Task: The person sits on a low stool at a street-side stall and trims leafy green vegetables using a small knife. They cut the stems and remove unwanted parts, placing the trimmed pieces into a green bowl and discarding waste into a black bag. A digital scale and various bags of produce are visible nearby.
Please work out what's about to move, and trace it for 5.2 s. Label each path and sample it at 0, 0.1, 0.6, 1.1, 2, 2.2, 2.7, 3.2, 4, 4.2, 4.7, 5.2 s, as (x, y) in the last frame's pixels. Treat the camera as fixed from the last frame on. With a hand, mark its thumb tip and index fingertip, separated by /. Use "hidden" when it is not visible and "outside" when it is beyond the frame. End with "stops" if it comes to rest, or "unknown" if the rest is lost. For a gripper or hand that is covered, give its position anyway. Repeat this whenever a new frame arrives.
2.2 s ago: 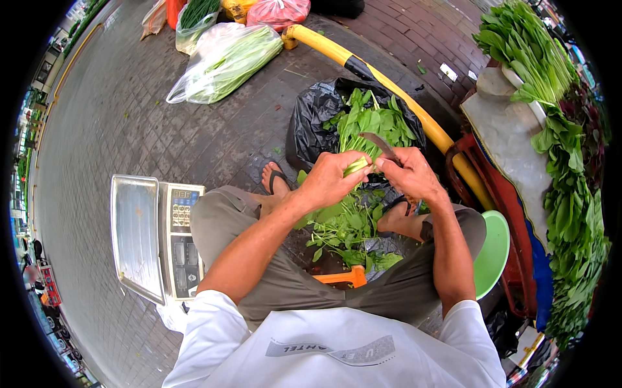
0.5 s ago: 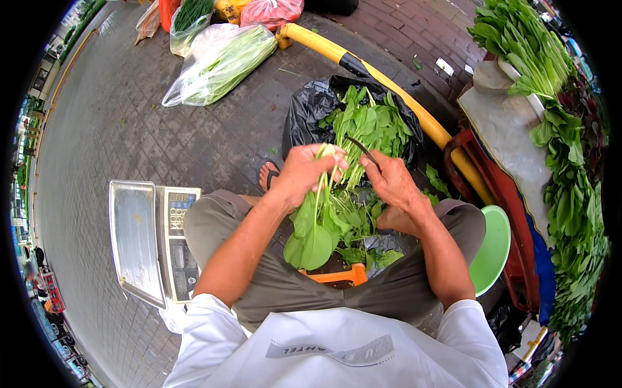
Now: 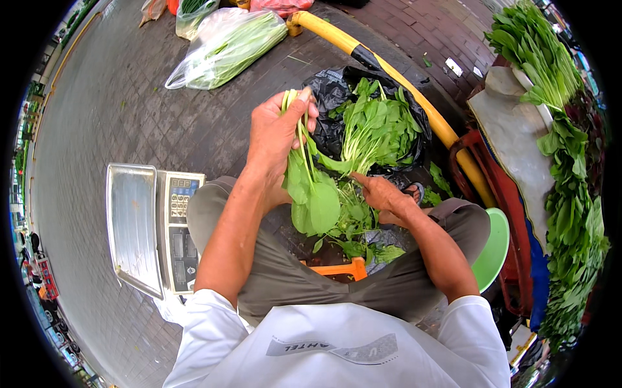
small curved knife with wooden handle: (356, 182) (358, 190) hidden hidden (400, 137) (400, 136) (397, 131) (380, 141) (365, 145) (369, 143) (377, 142) (383, 142)
bunch of leafy greens: (309, 170) (305, 169) (306, 160) (322, 158) (346, 186) (347, 188) (336, 188) (333, 193) (321, 205) (310, 193) (300, 178) (305, 170)
left hand: (309, 93)/(313, 102) (302, 89)/(306, 99) (302, 88)/(303, 105) (312, 87)/(312, 104) (364, 126)/(365, 135) (368, 129)/(369, 136) (363, 134)/(366, 128) (362, 138)/(367, 133) (349, 147)/(354, 142) (336, 127)/(341, 123) (312, 96)/(319, 88) (320, 95)/(321, 93)
right hand: (366, 192)/(356, 177) (366, 195)/(361, 188) (358, 184)/(352, 178) (361, 160)/(358, 155) (377, 130)/(374, 128) (377, 127)/(372, 127) (387, 130)/(383, 133) (377, 144)/(376, 146) (361, 148)/(361, 148) (366, 147)/(359, 136) (359, 195)/(360, 192) (360, 190)/(357, 187)

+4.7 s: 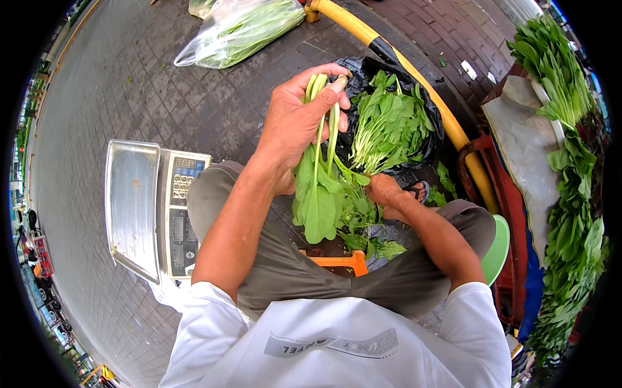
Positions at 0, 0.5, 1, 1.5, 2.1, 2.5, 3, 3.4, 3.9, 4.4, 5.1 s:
small curved knife with wooden handle: (395, 137) (401, 138) (407, 138) (415, 140) (400, 141) (395, 138) (387, 138) (359, 181) hidden hidden (423, 137)
bunch of leafy greens: (320, 167) (325, 158) (330, 170) (345, 183) (345, 184) (350, 190) (322, 174) (320, 162) (316, 150) (319, 150) (337, 170)
left hand: (342, 82)/(348, 75) (350, 82)/(349, 80) (371, 112)/(365, 117) (383, 137)/(383, 134) (382, 131)/(385, 123) (386, 135)/(387, 131) (358, 109)/(361, 105) (344, 83)/(348, 75) (338, 76)/(340, 73) (345, 80)/(343, 84) (378, 113)/(373, 116)
right hand: (368, 189)/(369, 186) (368, 184)/(366, 180) (389, 131)/(390, 134) (395, 131)/(392, 131) (392, 141)/(386, 141) (392, 143)/(389, 146) (384, 144)/(379, 138) (370, 191)/(355, 174) (371, 175)/(369, 171) (373, 173)/(370, 168) (404, 129)/(404, 131)

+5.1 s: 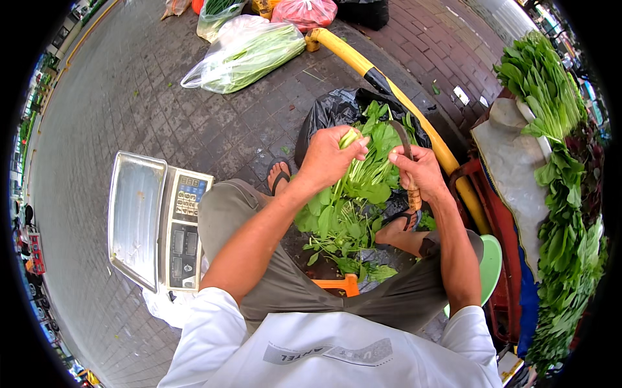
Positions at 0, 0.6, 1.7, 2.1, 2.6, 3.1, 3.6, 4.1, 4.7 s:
small curved knife with wooden handle: (409, 163) (397, 165) (405, 167) (388, 171) (372, 177) (360, 179) (367, 181) (379, 192) (373, 201)
bunch of leafy greens: (328, 194) (353, 209) (360, 196) (356, 202) (347, 194) (344, 198) (344, 195) (305, 147) (303, 150)
left hand: (366, 142)/(363, 144) (373, 153)/(373, 156) (377, 172)/(378, 165) (362, 142)/(367, 142) (352, 131)/(354, 135) (350, 137)/(348, 138) (345, 131)/(343, 133) (289, 79)/(292, 90) (297, 81)/(298, 90)
right hand: (391, 156)/(392, 158) (375, 160)/(376, 163) (372, 185)/(382, 166) (362, 180)/(366, 169) (349, 183)/(351, 168) (343, 185)/(342, 172) (352, 178)/(352, 167) (375, 189)/(375, 190) (369, 201)/(366, 197)

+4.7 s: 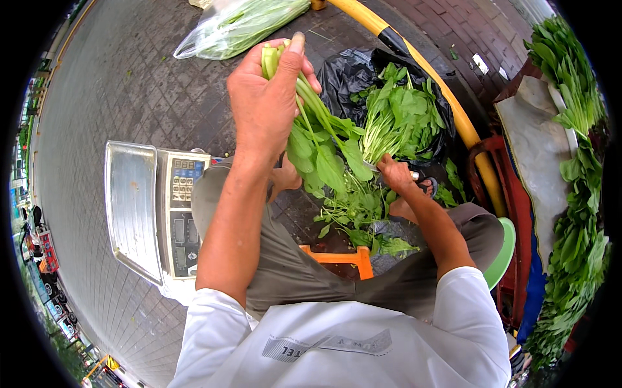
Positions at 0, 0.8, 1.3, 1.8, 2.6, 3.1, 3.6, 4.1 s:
small curved knife with wooden handle: (389, 171) (413, 143) (468, 130) (446, 160) (427, 155) (427, 160) (420, 157) (436, 159)
bunch of leafy greens: (313, 126) (322, 134) (345, 161) (373, 187) (361, 195) (360, 206) (359, 213) (358, 184)
left hand: (302, 39)/(303, 50) (321, 46)/(319, 53) (379, 94)/(377, 91) (411, 146)/(414, 134) (408, 155)/(413, 144) (410, 163)/(417, 154) (408, 169)/(416, 158) (394, 135)/(400, 121)
right hand: (384, 171)/(381, 166) (405, 141)/(407, 134) (451, 115)/(451, 116) (424, 147)/(419, 147) (423, 159)/(422, 167) (421, 164)/(425, 171) (417, 163)/(422, 167) (413, 155)/(412, 148)

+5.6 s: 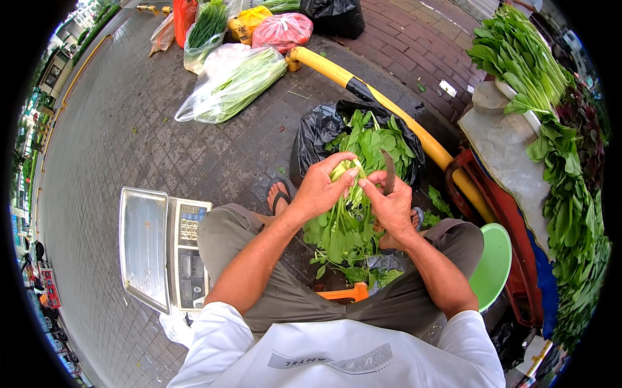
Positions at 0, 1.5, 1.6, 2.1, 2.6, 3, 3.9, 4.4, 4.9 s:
small curved knife with wooden handle: (390, 181) (366, 186) (364, 185) (373, 177) (383, 186) (381, 174) hidden hidden hidden
bunch of leafy greens: (340, 211) (341, 212) (343, 211) (323, 198) (319, 193) (327, 195) (353, 180) (352, 189) (357, 184)
left hand: (355, 172)/(356, 158) (352, 167)/(343, 166) (352, 167)/(343, 165) (327, 144)/(324, 149) (326, 139)/(323, 141) (330, 141)/(328, 143) (356, 138)/(353, 137) (359, 141)/(354, 139) (362, 146)/(357, 143)
right hand: (363, 183)/(367, 183) (350, 192)/(353, 185) (348, 193)/(352, 185) (358, 180)/(361, 175) (376, 185)/(379, 179) (374, 176)/(377, 171) (334, 211)/(338, 170) (334, 199)/(338, 178) (336, 195)/(341, 181)

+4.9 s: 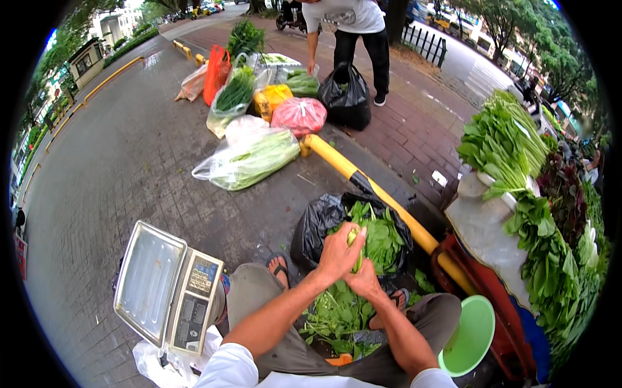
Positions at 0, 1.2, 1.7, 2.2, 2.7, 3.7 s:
bunch of leafy greens: (354, 264) (346, 271) (347, 278) (346, 280) (344, 282) (342, 260)
left hand: (362, 234)/(357, 230) (362, 247)/(363, 249) (366, 266)/(366, 265) (358, 270)/(360, 269) (358, 272)/(361, 271) (354, 233)/(353, 237)
right hand: (335, 272)/(340, 261) (339, 279)/(348, 258) (367, 256)/(379, 227) (357, 260)/(358, 241) (356, 261)/(357, 246) (340, 271)/(354, 235)

